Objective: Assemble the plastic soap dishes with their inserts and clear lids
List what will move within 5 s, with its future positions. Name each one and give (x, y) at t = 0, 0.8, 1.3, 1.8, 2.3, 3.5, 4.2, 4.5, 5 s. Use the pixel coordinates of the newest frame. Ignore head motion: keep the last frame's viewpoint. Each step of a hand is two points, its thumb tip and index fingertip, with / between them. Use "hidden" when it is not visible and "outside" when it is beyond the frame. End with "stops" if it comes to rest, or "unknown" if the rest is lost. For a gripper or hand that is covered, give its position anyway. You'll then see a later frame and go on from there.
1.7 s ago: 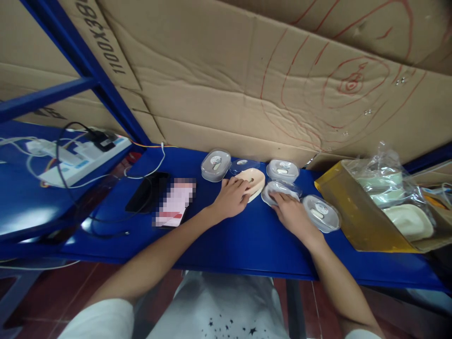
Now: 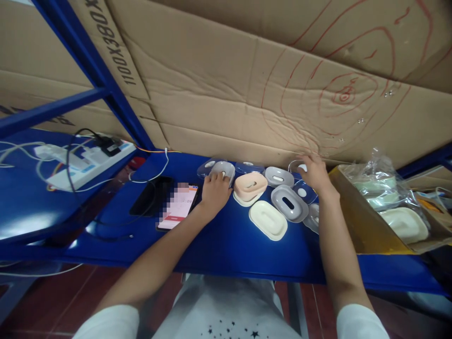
pink soap dish insert: (250, 185) (250, 185) (250, 185) (257, 188) (250, 180) (251, 174) stops
grey soap dish insert: (223, 173) (233, 163) (226, 163) stops
grey soap dish insert: (279, 177) (282, 167) (279, 174) stops
grey soap dish insert: (313, 218) (313, 218) (313, 218) (321, 225) (316, 229) (257, 191) (290, 181) (298, 178) (304, 185)
cream soap dish base: (268, 220) (268, 220) (268, 220) (268, 220) (268, 220) (268, 220) (268, 220) (268, 220) (267, 233)
cream soap dish base: hidden hidden hidden hidden hidden (251, 195) (256, 186) (256, 195) (255, 198)
clear plastic lid: (322, 215) (322, 215) (322, 215) (321, 221) (321, 223) (282, 204) stops
clear plastic lid: (300, 169) (310, 171) stops
left hand: (230, 187)/(228, 181) (230, 174)/(230, 165) (234, 180)/(238, 170) (252, 197)/(254, 190) (242, 190)/(249, 187) (268, 199)/(254, 181) (256, 197)/(252, 170) (250, 192)/(251, 173) (245, 189)/(249, 174)
right hand: (296, 169)/(293, 160) (284, 169)/(280, 165) (304, 173)/(299, 166) (316, 231)/(315, 214) (314, 225)/(314, 211) (261, 212)/(259, 198) (308, 181)/(304, 177) (307, 183)/(305, 179) (250, 232)/(247, 220)

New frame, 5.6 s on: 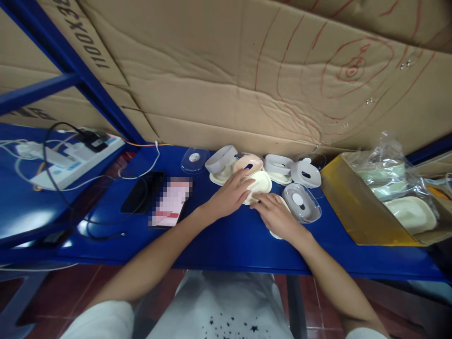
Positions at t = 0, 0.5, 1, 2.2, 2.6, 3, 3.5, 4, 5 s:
grey soap dish insert: (302, 203) (302, 203) (302, 203) (303, 206) (315, 211) (302, 205) (320, 226) (311, 227) (239, 228)
cream soap dish base: (277, 215) (273, 214) (275, 214) (247, 226) (248, 225) (248, 226) (248, 226) (238, 229) (240, 244)
cream soap dish base: (257, 186) (262, 176) (258, 184) stops
clear plastic lid: (300, 201) (300, 201) (300, 201) (302, 202) (266, 188) (274, 197) stops
left hand: (249, 191)/(257, 183) (229, 177)/(227, 160) (253, 201)/(257, 193) (234, 242)/(240, 233) (234, 241)/(240, 233) (235, 241)/(241, 232) (236, 242)/(243, 227) (225, 245)/(234, 227) (228, 247)/(232, 235)
right hand: (262, 211)/(249, 208) (260, 199)/(258, 191) (271, 194)/(267, 192) (310, 216)/(309, 216) (280, 196)/(276, 196) (295, 214)/(297, 202) (340, 220)/(331, 221) (310, 244)/(321, 224) (256, 242)/(253, 221)

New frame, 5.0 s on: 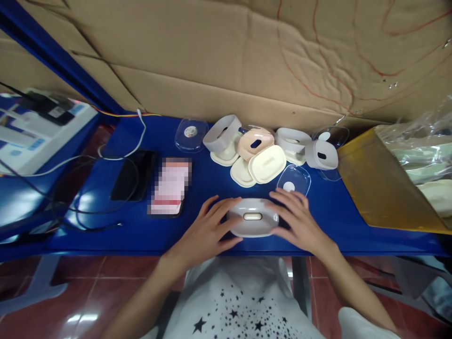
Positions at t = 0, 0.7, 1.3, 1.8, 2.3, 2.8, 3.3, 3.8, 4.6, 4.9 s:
pink soap dish insert: (255, 143) (255, 143) (255, 143) (255, 143) (255, 143) (255, 143) (255, 143) (255, 143) (260, 203) (258, 216)
grey soap dish insert: (253, 218) (252, 221) (252, 222) (252, 222) (252, 221) (269, 216) (324, 196) (328, 194) stops
cream soap dish base: (267, 164) (267, 164) (267, 164) (267, 164) (267, 164) (267, 164) (270, 166) (244, 218) (246, 221) (237, 229)
clear plastic lid: (293, 182) (267, 222) (254, 219) (254, 218) (254, 219) (273, 215) (328, 196) (331, 193) stops
left hand: (238, 233)/(242, 222) (244, 241)/(239, 211) (246, 240)/(247, 210) (248, 244)/(250, 213) (246, 239)/(254, 215) (260, 235)/(273, 210) (267, 185)/(273, 164) (233, 234)/(242, 217) (239, 231)/(244, 206) (241, 238)/(241, 205)
right hand: (269, 228)/(265, 207) (302, 232)/(291, 232) (286, 224)/(277, 223) (263, 239)/(262, 214) (267, 236)/(264, 215) (280, 233)/(282, 213) (319, 216)/(339, 198) (282, 194)/(271, 180) (270, 223)/(258, 214) (259, 235)/(250, 226)

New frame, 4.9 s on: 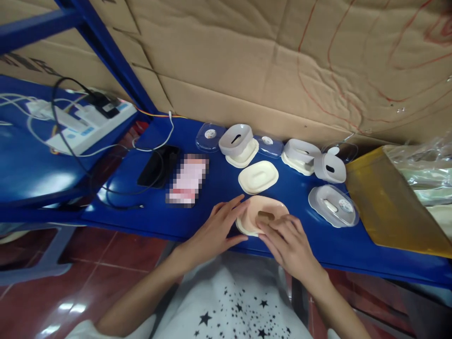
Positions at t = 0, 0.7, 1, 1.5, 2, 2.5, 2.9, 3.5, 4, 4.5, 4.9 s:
pink soap dish insert: (264, 216) (259, 217) (257, 218) (256, 218) (252, 216) (254, 221) (253, 222) (252, 225) (266, 225) (287, 190) (310, 187)
cream soap dish base: (258, 177) (258, 177) (258, 177) (258, 177) (258, 177) (258, 177) (258, 177) (258, 177) (258, 177) (244, 189) (243, 191)
clear plastic lid: (268, 144) (268, 144) (268, 144) (267, 144) (267, 173) (255, 218) (254, 218) (253, 221) (267, 222) (288, 186) (313, 183)
left hand: (246, 235)/(249, 203) (245, 234)/(252, 211) (245, 236)/(253, 215) (244, 234)/(250, 214) (243, 232)/(248, 201) (244, 234)/(250, 205) (244, 233)/(249, 207) (247, 235)/(250, 205) (244, 227)/(251, 204) (240, 213)/(246, 204) (241, 157)/(236, 139)
right hand: (264, 233)/(257, 223) (271, 239)/(259, 227) (270, 242)/(258, 230) (268, 157)/(269, 136) (270, 194)/(272, 165) (263, 239)/(262, 214) (261, 239)/(255, 219) (261, 239)/(253, 219) (272, 239)/(273, 216) (282, 197)/(290, 177) (248, 217)/(239, 203)

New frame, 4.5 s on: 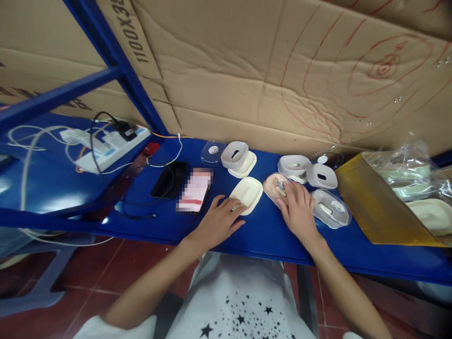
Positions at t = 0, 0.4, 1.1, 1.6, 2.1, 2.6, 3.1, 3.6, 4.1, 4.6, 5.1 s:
pink soap dish insert: (280, 189) (294, 183) stops
grey soap dish insert: (234, 154) (238, 152) (242, 158) (232, 202) (236, 190) (242, 194) (266, 197) (258, 219) (253, 202) stops
cream soap dish base: (246, 195) (244, 196) (256, 191) (260, 185) (254, 221) (247, 226) (257, 220) (258, 233) hidden hidden hidden
clear plastic lid: (213, 152) (213, 152) (213, 152) (213, 152) (213, 152) (213, 152) (213, 152) (213, 152) (216, 151) (257, 198) (257, 199)
clear plastic lid: (280, 186) (295, 179) stops
left hand: (242, 219)/(248, 210) (241, 168)/(236, 153) (243, 171)/(237, 162) (235, 219)/(232, 207) (250, 225)/(249, 204) (242, 242)/(250, 233) (248, 233)/(252, 214) (247, 235)/(254, 216) (224, 163)/(219, 148) (239, 212)/(255, 196) (247, 214)/(258, 199)
right hand: (280, 201)/(285, 183) (251, 222)/(242, 209) (259, 208)/(254, 199) (268, 203)/(260, 195) (271, 241)/(258, 225) (256, 205)/(250, 196) (277, 215)/(278, 210) (271, 241)/(264, 233) (267, 225)/(260, 208) (271, 227)/(280, 203) (268, 219)/(263, 201)

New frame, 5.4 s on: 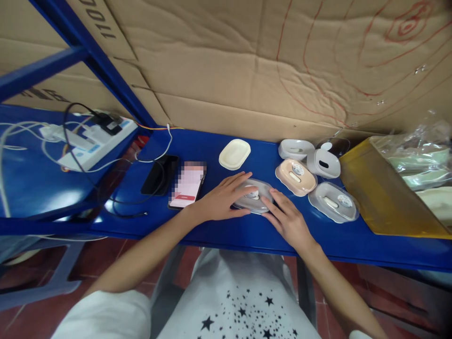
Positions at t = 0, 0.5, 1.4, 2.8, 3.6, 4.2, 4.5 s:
grey soap dish insert: (254, 197) (254, 196) (258, 168) (242, 155) stops
grey soap dish insert: (333, 202) (333, 202) (334, 202) (310, 190) stops
grey soap dish insert: (323, 164) (323, 164) (323, 164) (273, 197) (289, 211) (268, 210) (250, 210)
cream soap dish base: (234, 154) (234, 154) (234, 154) (231, 132) (246, 191) (242, 217) (234, 219)
clear plastic lid: (254, 194) (253, 193) (258, 165) (242, 152) stops
clear plastic lid: (336, 201) (336, 201) (337, 199) (312, 187) stops
left hand: (248, 211)/(258, 191) (251, 210)/(261, 188) (258, 177)/(259, 158) (222, 145)/(228, 133) (235, 185)/(246, 178) (239, 225)/(244, 197) (238, 226)/(246, 202)
right hand: (266, 214)/(263, 197) (265, 214)/(268, 194) (329, 216)/(337, 201) (288, 217)/(269, 208) (287, 230)/(280, 217) (266, 228)/(257, 217) (247, 232)/(236, 220)

